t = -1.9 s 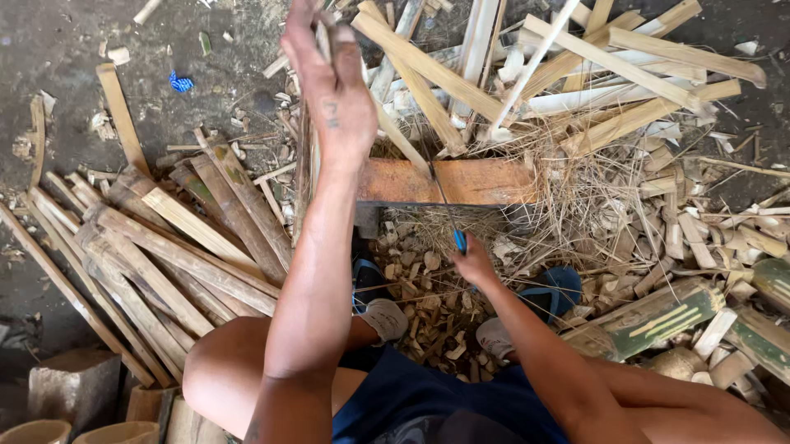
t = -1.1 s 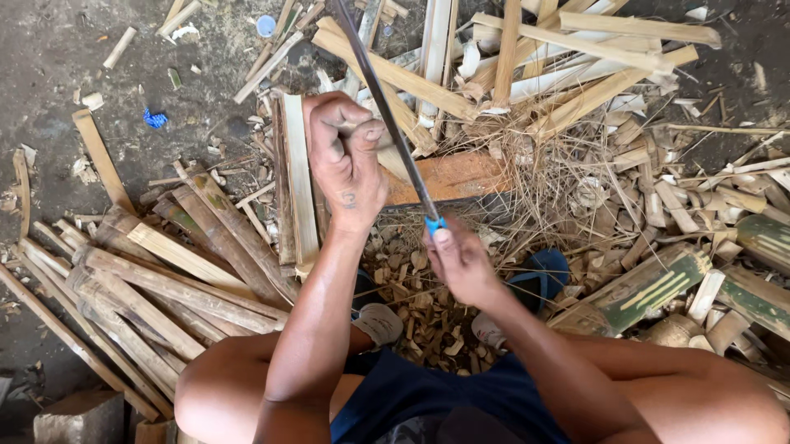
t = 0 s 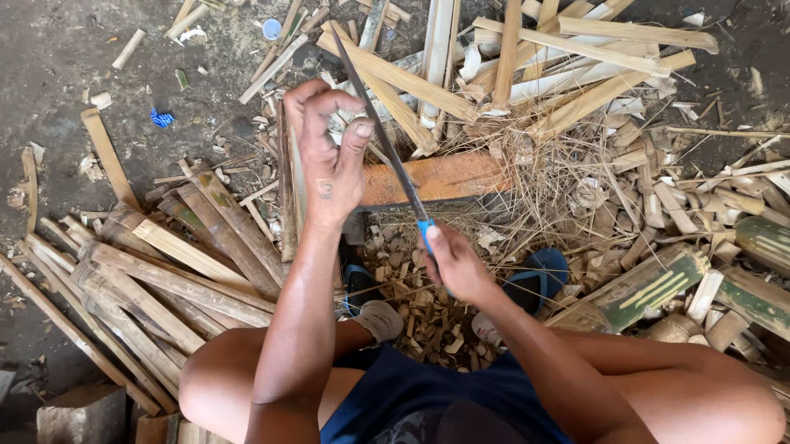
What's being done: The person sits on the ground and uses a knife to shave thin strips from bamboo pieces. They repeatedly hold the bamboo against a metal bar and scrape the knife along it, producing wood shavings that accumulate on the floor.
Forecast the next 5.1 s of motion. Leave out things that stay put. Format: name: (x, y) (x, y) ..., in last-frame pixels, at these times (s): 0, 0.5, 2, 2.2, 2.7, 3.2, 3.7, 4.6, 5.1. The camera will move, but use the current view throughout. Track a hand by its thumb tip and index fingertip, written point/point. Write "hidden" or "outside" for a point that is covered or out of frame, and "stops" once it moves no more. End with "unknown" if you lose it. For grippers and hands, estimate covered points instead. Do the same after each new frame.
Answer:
long knife with blue handle: (386, 148) (394, 161) (443, 226) (451, 220) (415, 178) (439, 202) (431, 190) (433, 193) (337, 185)
flat bamboo slat: (368, 142) (369, 147) (329, 98) (394, 98) (353, 135) (350, 153) (349, 130) (333, 122) (237, 123)
left hand: (370, 127)/(356, 106) (382, 104)/(367, 95) (354, 128)/(308, 108) (364, 105)/(349, 81) (337, 113)/(336, 95) (307, 109)/(323, 119) (340, 115)/(326, 83) (332, 96)/(318, 92) (258, 111)/(235, 107)
right hand: (438, 239)/(430, 256) (440, 232)/(434, 239) (450, 243)/(446, 258) (465, 239)/(460, 256) (438, 230)/(436, 235) (449, 230)/(446, 242) (446, 227)/(443, 247) (438, 221)/(431, 241) (373, 223)/(376, 241)

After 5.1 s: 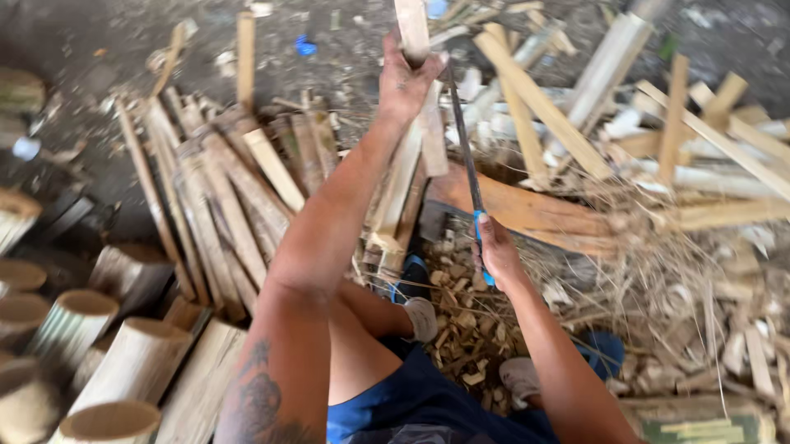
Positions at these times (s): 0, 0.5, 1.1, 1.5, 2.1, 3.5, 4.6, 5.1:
long knife with blue handle: (468, 166) (348, 198) (384, 170) (493, 133) (706, 183) (697, 127) (719, 118) (570, 169)
flat bamboo slat: (420, 68) (258, 195) (276, 184) stops
curved bamboo piece with pale inside: (397, 185) (397, 185) (402, 142) (398, 72) (635, 93) (711, 214) (755, 197) (622, 149)
left hand: (434, 64)/(414, 50) (278, 205)/(251, 200) (397, 208)/(391, 186) (395, 143)/(400, 129) (606, 101)/(594, 28) (643, 229)/(670, 157) outside/(575, 15) (587, 88)/(523, 107)
right hand: (485, 217)/(475, 235) (384, 233)/(390, 248) (407, 226)/(416, 231) (489, 214)/(494, 222) (654, 279)/(671, 256) (700, 285)/(728, 272) (769, 248)/(786, 226) (609, 226)/(608, 204)

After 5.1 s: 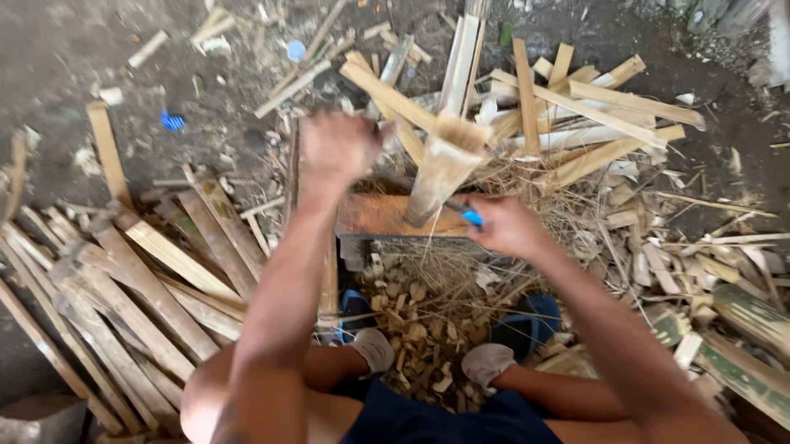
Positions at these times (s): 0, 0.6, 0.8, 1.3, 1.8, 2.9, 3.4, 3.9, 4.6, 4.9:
long knife with blue handle: (420, 191) (428, 205) (433, 218) (404, 202) (443, 201) (441, 190) (426, 226) (451, 186) (439, 216) (499, 121)
curved bamboo piece with pale inside: (444, 166) (479, 145) (403, 101) (344, 136) (454, 91) (433, 96) (376, 139) (433, 89) (419, 107) (424, 98)
left hand: (400, 122)/(353, 153) (408, 153)/(408, 145) (395, 91)/(384, 52) (322, 88)/(316, 81) (455, 114)/(449, 80) (423, 81)/(389, 49) (346, 92)/(307, 37) (419, 78)/(394, 35) (410, 78)/(393, 43) (409, 77)/(380, 41)
right hand: (474, 226)/(466, 208) (445, 235)/(445, 223) (440, 233)/(445, 226) (388, 263)/(393, 266) (430, 220)/(438, 204) (440, 208)/(445, 199) (427, 244)/(437, 238) (456, 202)/(454, 193) (443, 238)/(449, 233) (461, 206)/(463, 197)

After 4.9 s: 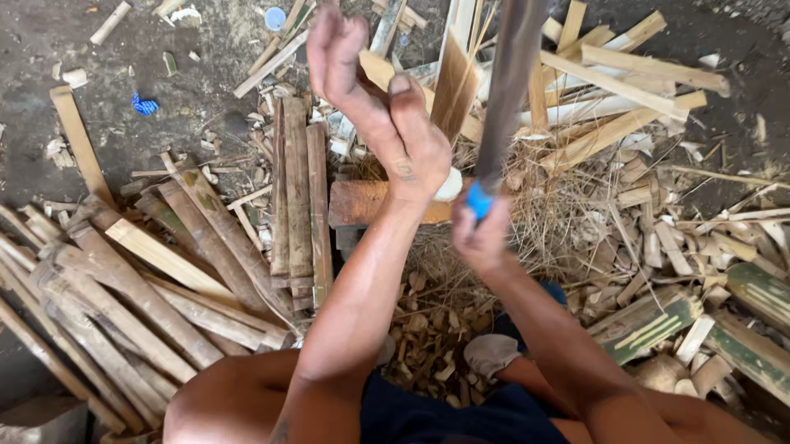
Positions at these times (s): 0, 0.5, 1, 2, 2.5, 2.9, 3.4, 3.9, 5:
long knife with blue handle: (502, 111) (454, 205) (445, 215) (430, 182) (434, 191) (441, 224) (415, 163) (406, 157) (439, 230)
curved bamboo piece with pale inside: (413, 105) (428, 104) (429, 117) (425, 225) (425, 201) (401, 207) (417, 189) (418, 193) (379, 191)
left hand: (396, 79)/(357, 40) (391, 67)/(341, 28) (393, 48)/outside (438, 217)/(420, 206) (411, 159)/(398, 153) (360, 163)/(350, 153) (430, 165)/(413, 151) (410, 152)/(390, 153) (338, 143)/(323, 142)
right hand: (461, 204)/(463, 194) (445, 210)/(448, 206) (452, 232)/(453, 231) (477, 293)/(458, 298) (457, 247)/(450, 253) (443, 250)/(437, 257) (451, 281)/(434, 284) (439, 265)/(429, 271) (442, 249)/(446, 272)

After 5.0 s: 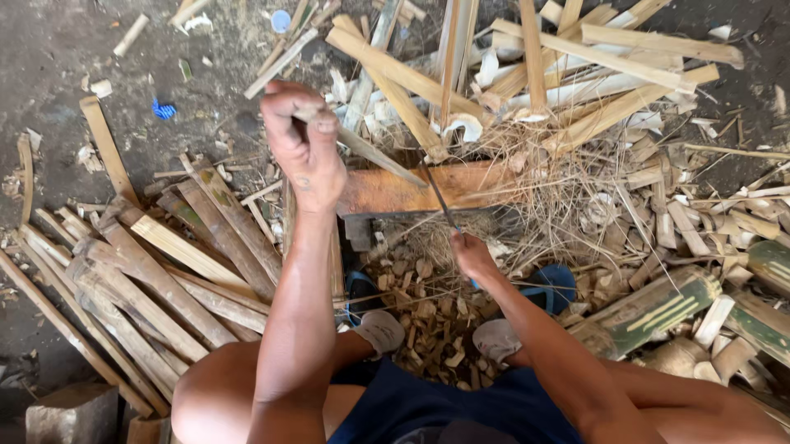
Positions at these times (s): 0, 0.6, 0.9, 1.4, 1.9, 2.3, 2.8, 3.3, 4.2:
long knife with blue handle: (442, 203) (411, 197) (445, 205) (455, 205) (534, 179) (440, 174) (450, 188) (456, 182) (417, 140)
curved bamboo piece with pale inside: (364, 148) (337, 134) (366, 133) (361, 106) (454, 88) (390, 125) (364, 150) (369, 144) (381, 125)
left hand: (321, 100)/(309, 101) (289, 108)/(251, 56) (376, 139)/(347, 90) (414, 147)/(405, 149) (453, 123)/(439, 103) (394, 95)/(380, 79) (299, 111)/(316, 100) (315, 118)/(334, 108) (380, 77)/(321, 55)
right hand: (445, 222)/(450, 246) (436, 240)/(438, 245) (463, 244)/(465, 259) (479, 246)/(479, 258) (528, 224)/(518, 235) (465, 241)/(453, 243) (454, 214)/(451, 229) (460, 221)/(460, 230) (450, 222)/(445, 227)

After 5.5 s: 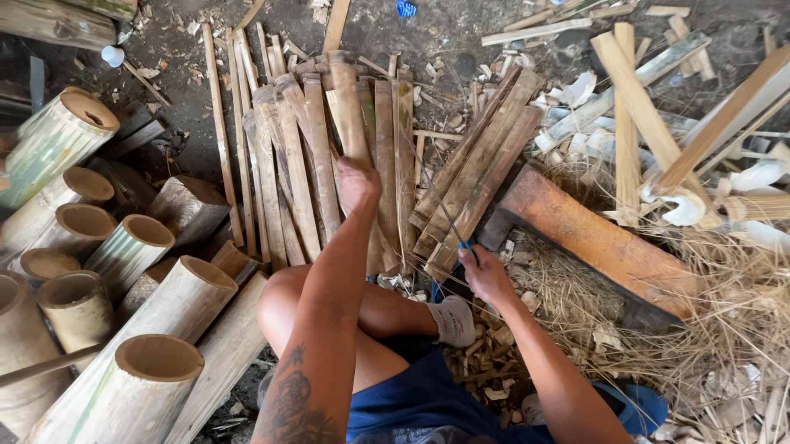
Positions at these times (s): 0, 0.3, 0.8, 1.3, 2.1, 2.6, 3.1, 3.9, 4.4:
long knife with blue handle: (449, 222) (450, 218) (475, 200) (619, 146) outside outside outside outside outside
curved bamboo piece with pale inside: (352, 136) (365, 162) stops
curved brown bamboo piece: (484, 191) (484, 191) (484, 191) (495, 161) (781, 185) outside outside outside outside
left hand: (364, 171)/(340, 160) (395, 177)/(392, 171) (409, 181)/(407, 178) (468, 222)/(463, 191) outside (782, 352)/outside (789, 358)/outside outside outside
right hand: (460, 249)/(463, 266) (453, 266)/(465, 261) (497, 263)/(501, 251) (602, 219)/(620, 218) (761, 358)/outside outside outside outside outside

